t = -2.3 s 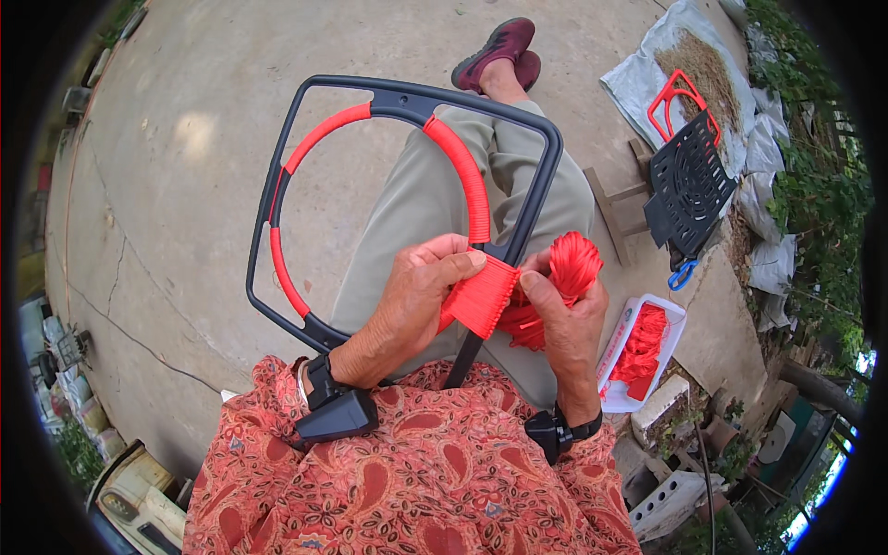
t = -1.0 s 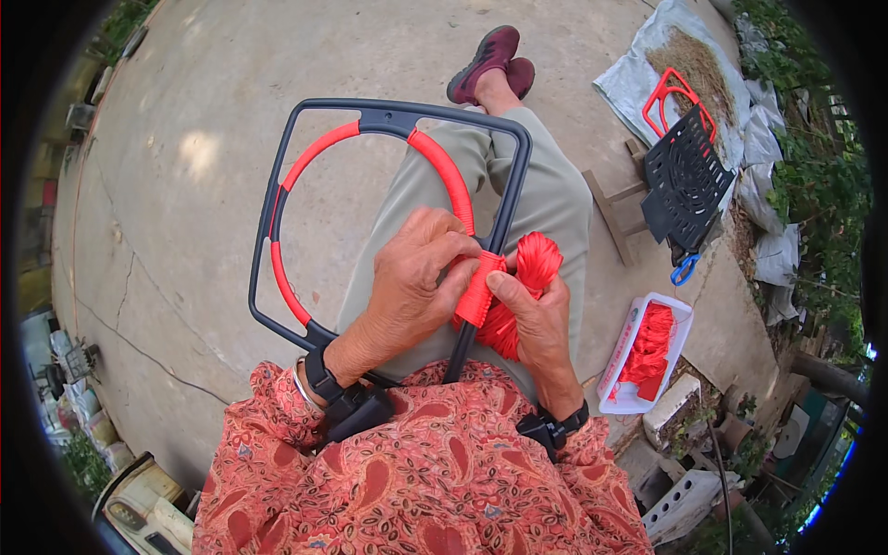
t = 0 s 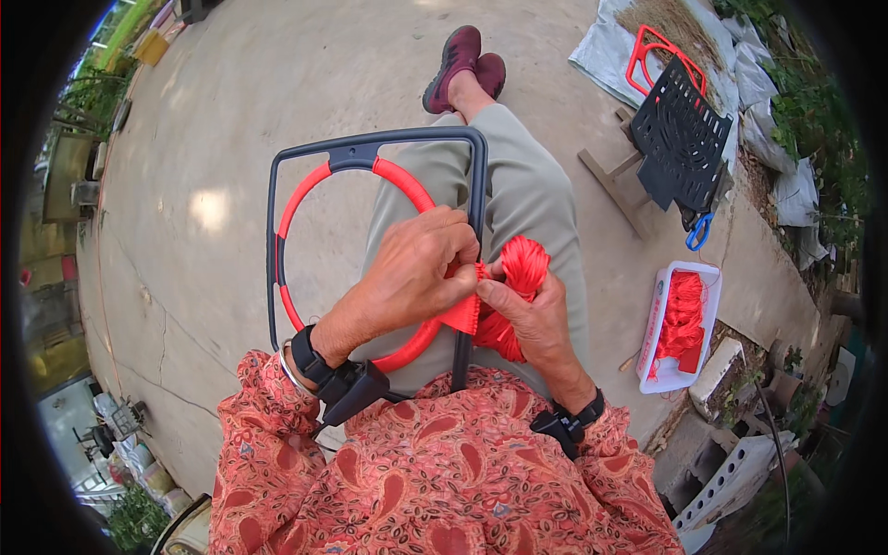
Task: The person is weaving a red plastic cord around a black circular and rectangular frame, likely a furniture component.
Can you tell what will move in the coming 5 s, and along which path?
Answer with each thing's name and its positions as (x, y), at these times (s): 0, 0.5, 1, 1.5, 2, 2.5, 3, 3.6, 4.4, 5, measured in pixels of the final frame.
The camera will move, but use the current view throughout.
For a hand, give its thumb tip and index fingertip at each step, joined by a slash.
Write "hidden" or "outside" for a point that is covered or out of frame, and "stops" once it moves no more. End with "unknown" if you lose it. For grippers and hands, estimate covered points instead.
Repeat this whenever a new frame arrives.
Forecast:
black rectangular frame with red-wrapped ring: (375, 261) (370, 254) (362, 256) (359, 250) (357, 250) (368, 245) (374, 243) stops
bundle of red plastic cord: (515, 294) (522, 286) (504, 279) (502, 277) (503, 280) (502, 274) (499, 269) (495, 268) (501, 269) (502, 268)
left hand: (460, 266)/(456, 258) (455, 263)/(462, 257) (442, 262)/(450, 254) (438, 261)/(449, 250) (444, 264)/(448, 252) (446, 257)/(451, 250) (452, 261)/(457, 254) (449, 261)/(450, 255) (437, 247)/(433, 247) (438, 257)/(443, 249)
right hand: (482, 284)/(494, 272) (499, 271)/(515, 254) (486, 264)/(490, 244) (483, 260)/(486, 242) (482, 266)/(488, 245) (479, 263)/(485, 246) (474, 266)/(480, 247) (471, 267)/(478, 249) (481, 259)/(481, 246) (478, 262)/(480, 244)

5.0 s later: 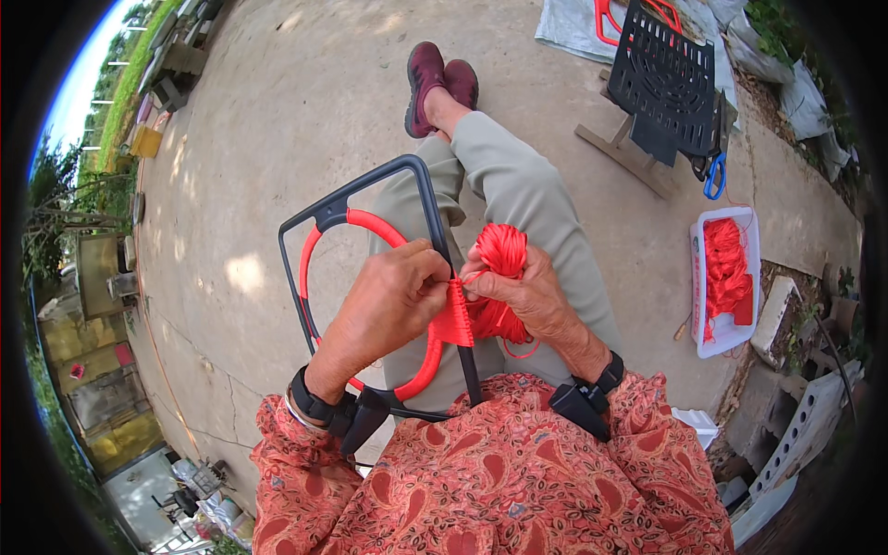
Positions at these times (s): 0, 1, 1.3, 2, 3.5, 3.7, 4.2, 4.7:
bundle of red plastic cord: (499, 280) (497, 279) (495, 279) (491, 281) (480, 291) (484, 291) (481, 285) (474, 293)
left hand: (433, 285)/(435, 278) (454, 284)/(451, 282) (450, 281)/(445, 279) (444, 281)/(442, 276) (427, 281)/(428, 271) (426, 280)/(424, 272) (422, 290)/(413, 279) (400, 309)/(418, 283)
right hand: (473, 280)/(474, 262) (473, 274)/(478, 265) (471, 275)/(476, 266) (467, 277)/(472, 268) (453, 292)/(453, 278) (456, 286)/(455, 273) (456, 273)/(456, 258) (449, 288)/(449, 271)

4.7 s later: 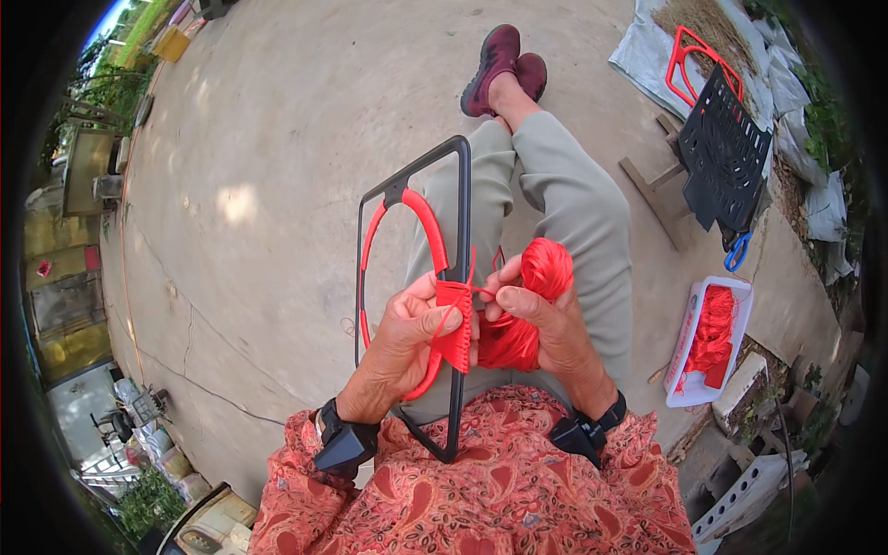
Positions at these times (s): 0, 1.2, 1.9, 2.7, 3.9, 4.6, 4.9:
black rectangular frame with red-wrapped ring: (412, 284) (451, 296) (453, 282) stops
bundle of red plastic cord: (527, 305) (610, 360) (605, 357) (594, 344) stops
left hand: (453, 305)/(467, 277) (551, 412)/(550, 331) (556, 368)/(552, 323) (538, 326)/(540, 318) (544, 333)/(542, 328) (541, 309)/(528, 301) (524, 304)/(524, 298)
right hand: (505, 294)/(505, 274) (560, 379)/(568, 367) (575, 357)/(583, 341) (562, 340)/(568, 323) (560, 346)/(569, 332) stops

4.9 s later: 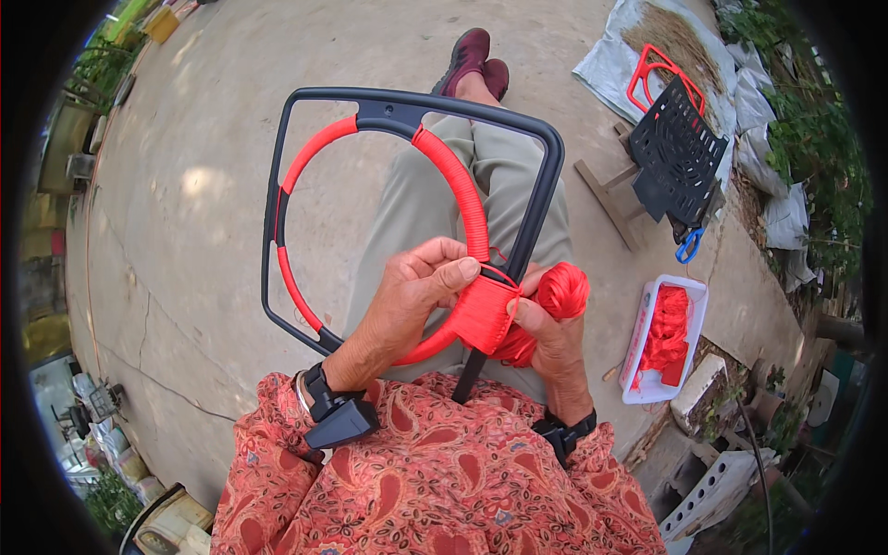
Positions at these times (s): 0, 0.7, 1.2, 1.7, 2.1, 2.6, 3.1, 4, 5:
black rectangular frame with red-wrapped ring: (398, 236) (402, 235) (406, 235) (381, 233) (358, 241) (364, 234) (387, 226) (355, 243) (356, 236)
bundle of red plastic cord: (545, 311) (558, 316) (568, 317) (676, 464) (625, 516) (532, 297) (535, 286) (746, 457) (676, 294)
left hand: (471, 262)/(471, 260) (486, 266)/(506, 268) (492, 274)/(507, 287) (478, 274)/(491, 275) (442, 278)/(461, 261) (454, 289)/(475, 277) (463, 292)/(474, 279) (467, 282)/(468, 265) (446, 263)/(450, 256)
right hand: (511, 304)/(518, 294) (542, 305)/(543, 307) (571, 293)/(569, 297) (738, 473)/(729, 467) (717, 524)/(701, 527) (510, 281)/(501, 273) (502, 284)/(497, 284) unknown

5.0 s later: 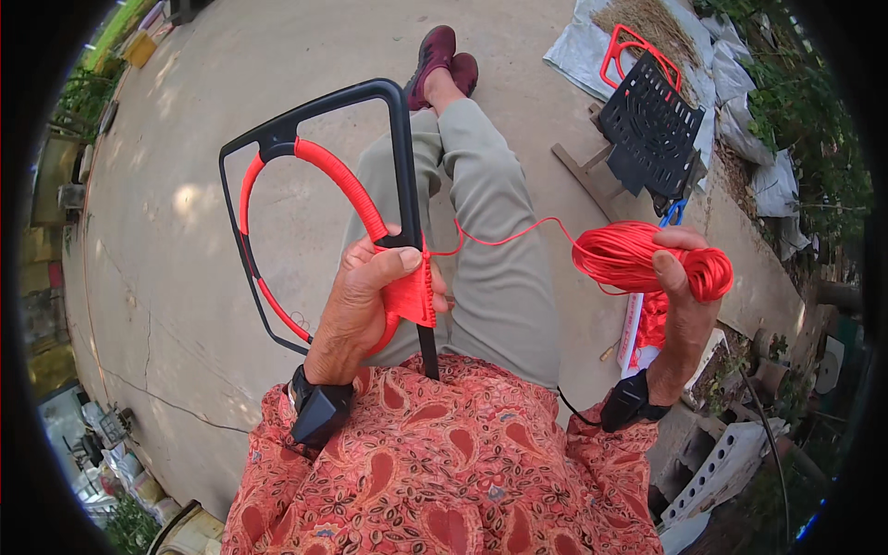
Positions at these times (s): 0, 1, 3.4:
black rectangular frame with red-wrapped ring: (326, 233) (375, 234) (380, 236)
bundle of red plastic cord: (649, 259) (506, 278) (509, 276)
left hand: (411, 249)/(417, 244) (470, 252)/(476, 274) unknown
right hand: (655, 256)/(661, 240) (495, 242)/(504, 249) (488, 240)/(495, 244)

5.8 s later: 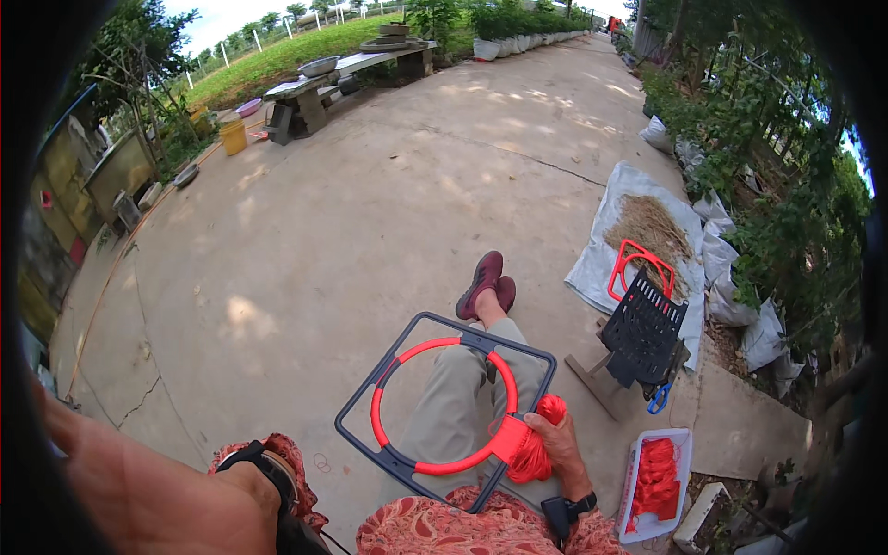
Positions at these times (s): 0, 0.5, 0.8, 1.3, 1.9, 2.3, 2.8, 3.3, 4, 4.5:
black rectangular frame with red-wrapped ring: (444, 409) (448, 404) (441, 410) (445, 404) (445, 403) (443, 398) (415, 404) (415, 416) (381, 412) (384, 410)
bundle of red plastic cord: (536, 440) (540, 437) (535, 442) (536, 440) (536, 443) (532, 431) (519, 442) (519, 444) (515, 424) (516, 432)
right hand: (530, 417)/(538, 417) (536, 415)/(542, 414) (533, 428)/(536, 425) (531, 419)/(535, 419) (524, 420)/(528, 422) (517, 416)/(531, 416) (493, 434)/(503, 429) (498, 427)/(507, 427) (496, 405)/(499, 408) (503, 411)/(505, 415)

